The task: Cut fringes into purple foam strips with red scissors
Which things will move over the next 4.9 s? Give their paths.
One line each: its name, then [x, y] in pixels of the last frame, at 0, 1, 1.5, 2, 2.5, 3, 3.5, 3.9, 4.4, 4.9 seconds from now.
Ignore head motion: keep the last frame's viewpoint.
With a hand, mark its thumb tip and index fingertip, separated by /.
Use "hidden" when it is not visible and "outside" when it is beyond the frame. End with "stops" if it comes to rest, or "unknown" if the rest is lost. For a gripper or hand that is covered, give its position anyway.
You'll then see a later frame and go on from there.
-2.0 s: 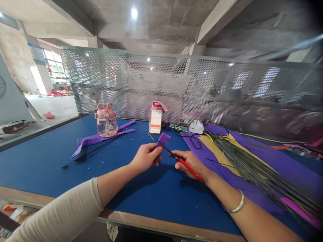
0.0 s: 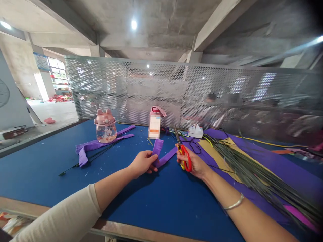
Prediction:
red-handled scissors: [181, 149] [179, 164] [180, 166] [180, 166] stops
purple foam strip: [157, 150] [159, 147] [164, 150] [163, 149] [162, 149] [162, 148] [162, 147] [162, 148] [161, 148] [160, 146]
right hand: [177, 154]/[176, 147] [172, 173]/[169, 167] [176, 175]/[167, 167] [171, 171]/[167, 165] [171, 170]/[170, 167] [170, 169]/[168, 164] [178, 175]/[165, 161] [174, 172]/[167, 165] [172, 169]/[168, 165] [176, 170]/[166, 162]

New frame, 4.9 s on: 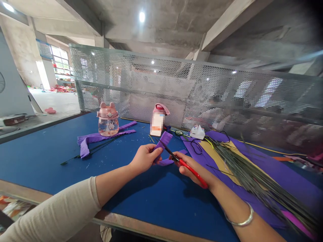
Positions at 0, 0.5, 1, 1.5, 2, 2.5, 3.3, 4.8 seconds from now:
right hand: [179, 168]/[168, 159] [181, 174]/[167, 160] [178, 170]/[168, 163] [173, 167]/[170, 164] [172, 166]/[173, 163] [178, 172]/[171, 161] [169, 169]/[171, 160] [168, 172]/[168, 157]

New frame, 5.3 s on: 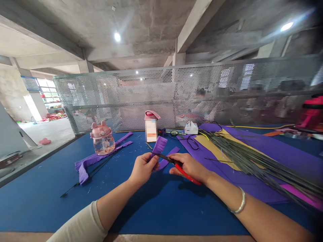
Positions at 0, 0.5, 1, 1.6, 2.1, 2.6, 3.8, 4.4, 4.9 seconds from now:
red-handled scissors: [177, 165] [177, 165] [177, 163] [181, 157] [176, 166] stops
purple foam strip: [158, 147] [158, 147] [152, 143] [150, 143] [158, 146] [161, 147] [161, 148] [160, 148] [158, 146]
left hand: [159, 156]/[157, 163] [160, 156]/[159, 163] [153, 150]/[154, 153] [153, 149]/[154, 152] [159, 156]/[160, 161] [161, 157]/[161, 163] [162, 158]/[162, 164] [163, 158]/[163, 163] [160, 155]/[160, 162]
right hand: [168, 172]/[166, 162] [169, 170]/[168, 164] [171, 173]/[167, 162] [176, 162]/[169, 152] [167, 175]/[165, 160] [167, 172]/[164, 158] [170, 171]/[167, 160] [171, 169]/[167, 160] [170, 180]/[167, 160]

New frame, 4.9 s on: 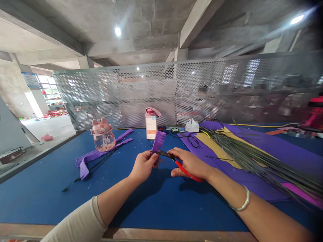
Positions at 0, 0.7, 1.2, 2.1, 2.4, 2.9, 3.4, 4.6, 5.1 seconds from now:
right hand: [170, 177]/[167, 157] [170, 169]/[167, 158] [171, 167]/[170, 163] [175, 172]/[166, 164] [173, 170]/[167, 164] [169, 169]/[170, 165] [170, 166]/[172, 163] [170, 165]/[168, 165] [168, 165]/[168, 165]

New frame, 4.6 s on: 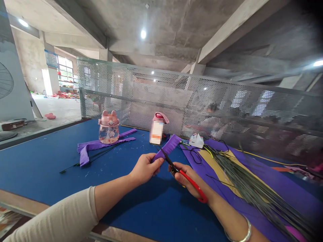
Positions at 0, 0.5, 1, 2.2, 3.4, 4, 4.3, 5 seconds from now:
right hand: [175, 175]/[170, 174] [171, 173]/[170, 173] [180, 179]/[168, 172] [171, 174]/[170, 175] [179, 179]/[168, 171] [172, 173]/[169, 174] [171, 173]/[170, 175] [179, 179]/[168, 171]

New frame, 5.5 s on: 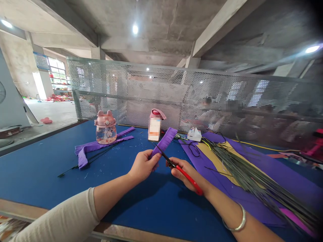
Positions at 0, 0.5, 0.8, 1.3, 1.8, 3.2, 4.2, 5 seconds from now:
red-handled scissors: [178, 167] [178, 167] [178, 167] [178, 166] [179, 167] [178, 166] [178, 167] [183, 155]
purple foam strip: [165, 142] [164, 142] [164, 142] [160, 141] [165, 142] [163, 141] [162, 143] [156, 139]
left hand: [161, 153]/[158, 161] [162, 153]/[158, 162] [162, 153]/[160, 160] [160, 151]/[157, 158] [162, 154]/[158, 161] [161, 153]/[159, 159] [161, 153]/[159, 160] [157, 150]/[155, 154]
right hand: [171, 170]/[167, 169] [168, 170]/[168, 170] [168, 168]/[169, 170] [175, 172]/[167, 165] [174, 170]/[168, 169] [176, 173]/[169, 169] [169, 169]/[170, 171] [172, 156]/[176, 151]

